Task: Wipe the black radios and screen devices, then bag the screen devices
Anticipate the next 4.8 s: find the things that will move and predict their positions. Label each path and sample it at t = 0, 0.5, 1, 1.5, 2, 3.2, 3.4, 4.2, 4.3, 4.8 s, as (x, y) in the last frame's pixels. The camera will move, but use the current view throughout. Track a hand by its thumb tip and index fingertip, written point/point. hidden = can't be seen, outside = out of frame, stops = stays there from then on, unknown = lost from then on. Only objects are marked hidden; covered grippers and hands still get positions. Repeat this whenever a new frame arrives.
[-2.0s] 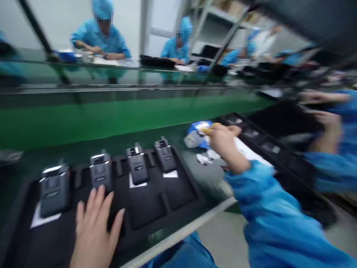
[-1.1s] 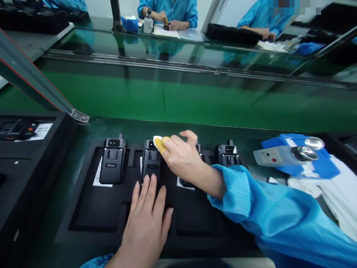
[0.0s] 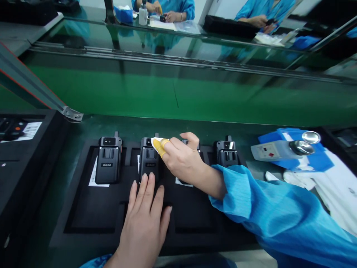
white cleaning wipe: (156, 142) (144, 144) (164, 135) (168, 221) (143, 140) (153, 166) (144, 166) (147, 165) (147, 166) (145, 148)
left hand: (164, 203)/(163, 186) (164, 204)/(163, 187) (163, 204)/(164, 188) (151, 208)/(154, 186) (153, 207)/(156, 189) (156, 205)/(154, 187) (155, 205)/(153, 186) (156, 206)/(154, 187) (155, 206)/(155, 187) (136, 209)/(138, 191)
right hand: (164, 148)/(164, 156) (151, 144)/(151, 146) (165, 135)/(158, 140) (165, 223)/(163, 215) (148, 138)/(149, 142) (161, 171)/(162, 175) (154, 171)/(157, 176) (159, 170)/(157, 173) (159, 171)/(157, 175) (156, 150)/(151, 154)

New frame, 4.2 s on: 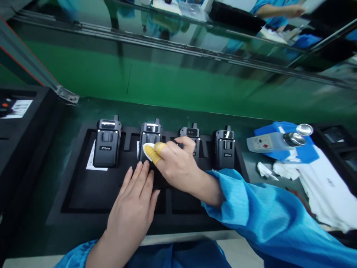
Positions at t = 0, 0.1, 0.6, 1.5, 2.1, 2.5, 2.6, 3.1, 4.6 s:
white cleaning wipe: (147, 150) (147, 150) (146, 132) (101, 123) (105, 133) (125, 121) (115, 125) (105, 119) (109, 121)
left hand: (155, 188)/(154, 171) (154, 189)/(154, 171) (135, 190)/(138, 174) (122, 183)/(120, 166) (123, 183)/(122, 167) (123, 183)/(122, 167) stops
right hand: (160, 154)/(157, 158) (160, 155)/(157, 160) (158, 134)/(152, 139) (109, 122)/(112, 128) (118, 136)/(116, 141) (136, 122)/(134, 128) (125, 124)/(124, 130) (114, 119)/(120, 128) (116, 124)/(121, 133)

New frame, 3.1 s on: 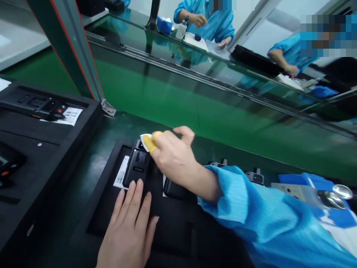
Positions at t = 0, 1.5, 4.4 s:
white cleaning wipe: (145, 141) (146, 142) outside
left hand: (151, 214)/(151, 193) (152, 214)/(151, 194) outside
right hand: (156, 143)/(156, 152) (153, 148)/(154, 155) outside

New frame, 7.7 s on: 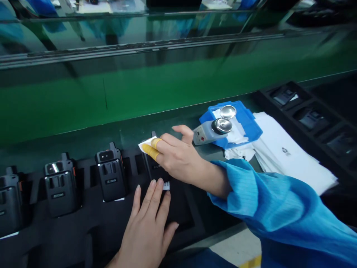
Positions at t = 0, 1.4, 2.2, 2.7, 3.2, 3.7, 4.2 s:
white cleaning wipe: (146, 144) (119, 149) (101, 153) (123, 146) (106, 155) (110, 147) (127, 162)
left hand: (171, 214)/(170, 193) (127, 227)/(129, 204) (131, 224)/(131, 201) (131, 223)/(131, 202) (128, 223)/(130, 203) (130, 224)/(131, 203) (123, 230)/(127, 209)
right hand: (156, 148)/(157, 156) (125, 157)/(127, 162) (105, 159)/(110, 163) (131, 151)/(135, 162) (111, 158)/(119, 164) (116, 153)/(117, 155) (135, 171)/(134, 173)

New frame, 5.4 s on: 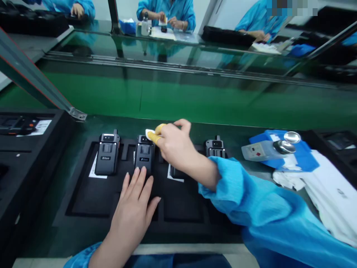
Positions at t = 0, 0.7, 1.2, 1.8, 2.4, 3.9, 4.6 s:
white cleaning wipe: (150, 134) (141, 138) (141, 135) (159, 122) (163, 137) (120, 134) (111, 141)
left hand: (154, 194)/(153, 177) (152, 192)/(152, 178) (152, 190)/(152, 178) (152, 193)/(153, 179) (152, 193)/(152, 180) (117, 187)/(116, 174) (117, 187)/(116, 174)
right hand: (156, 136)/(153, 141) (146, 142)/(147, 147) (148, 139)/(146, 143) (161, 122)/(161, 130) (171, 140)/(168, 143) (125, 133)/(129, 139) (117, 142)/(120, 147)

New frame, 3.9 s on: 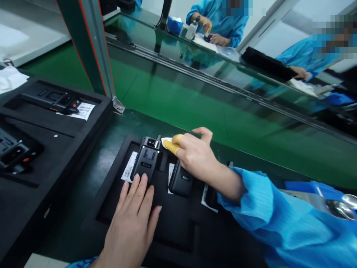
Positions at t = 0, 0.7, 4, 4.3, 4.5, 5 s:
white cleaning wipe: (166, 142) (157, 149) (337, 259) stops
black handheld radio with screen: (146, 159) (146, 159) (152, 147) (150, 149) (146, 151) (149, 148)
left hand: (154, 204)/(154, 187) (155, 205)/(154, 188) (150, 162)/(135, 145) (142, 150)/(150, 151) (139, 156)/(144, 155) (148, 172)/(127, 142)
right hand: (175, 144)/(170, 149) (168, 154)/(162, 156) unknown

